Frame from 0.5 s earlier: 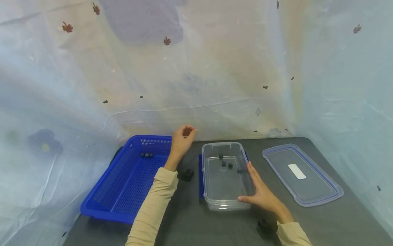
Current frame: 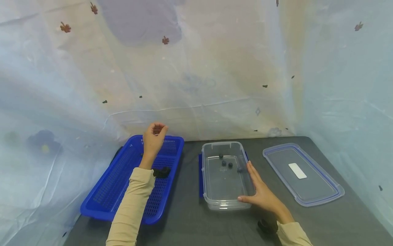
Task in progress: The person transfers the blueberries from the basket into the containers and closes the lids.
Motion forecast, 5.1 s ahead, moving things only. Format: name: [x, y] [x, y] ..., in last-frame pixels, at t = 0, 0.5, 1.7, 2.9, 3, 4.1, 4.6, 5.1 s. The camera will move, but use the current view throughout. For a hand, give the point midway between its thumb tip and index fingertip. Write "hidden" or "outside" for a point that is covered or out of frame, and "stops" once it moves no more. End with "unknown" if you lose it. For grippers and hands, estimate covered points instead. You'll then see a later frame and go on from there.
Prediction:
blueberry: [151, 155] [151, 155] hidden [151, 157] [151, 157] [150, 147] [154, 136] [174, 127]
left hand: [163, 127] [143, 130] [145, 152] [147, 157] [148, 157] [148, 147] [152, 136] [171, 128]

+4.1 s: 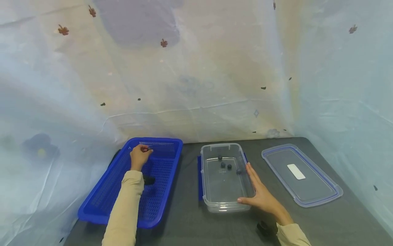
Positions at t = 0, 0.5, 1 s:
blueberry: [149, 149] [153, 138] [173, 129]
left hand: [146, 149] [150, 138] [170, 130]

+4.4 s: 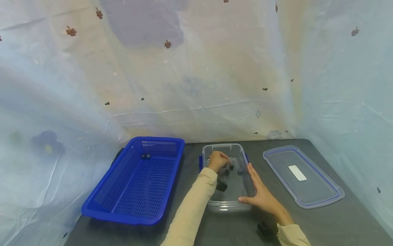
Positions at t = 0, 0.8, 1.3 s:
left hand: [228, 161] [219, 136] [192, 128]

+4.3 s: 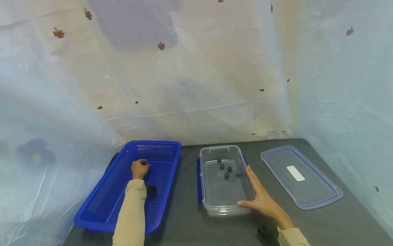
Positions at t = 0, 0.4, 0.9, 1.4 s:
blueberry: [148, 163] [151, 163] [157, 162] [154, 157]
left hand: [144, 164] [146, 165] [153, 163] [149, 158]

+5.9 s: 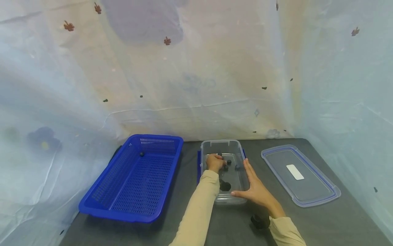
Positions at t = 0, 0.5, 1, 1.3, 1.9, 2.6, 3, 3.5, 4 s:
left hand: [222, 162] [222, 149] [216, 134] [204, 131] [169, 129] [141, 138] [137, 149] [142, 154] [144, 156]

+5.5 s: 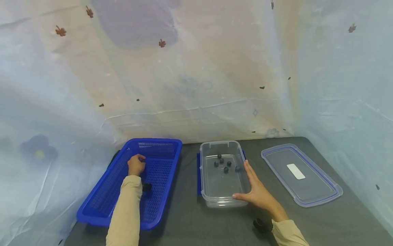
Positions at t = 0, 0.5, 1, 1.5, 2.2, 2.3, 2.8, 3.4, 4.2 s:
blueberry: [143, 160] [142, 153] [152, 145] [170, 139] [203, 137] [208, 139] [221, 145] [225, 152] [226, 163]
left hand: [140, 162] [140, 154] [148, 146] [167, 141] [200, 138] [205, 140] [219, 147] [223, 155] [223, 164]

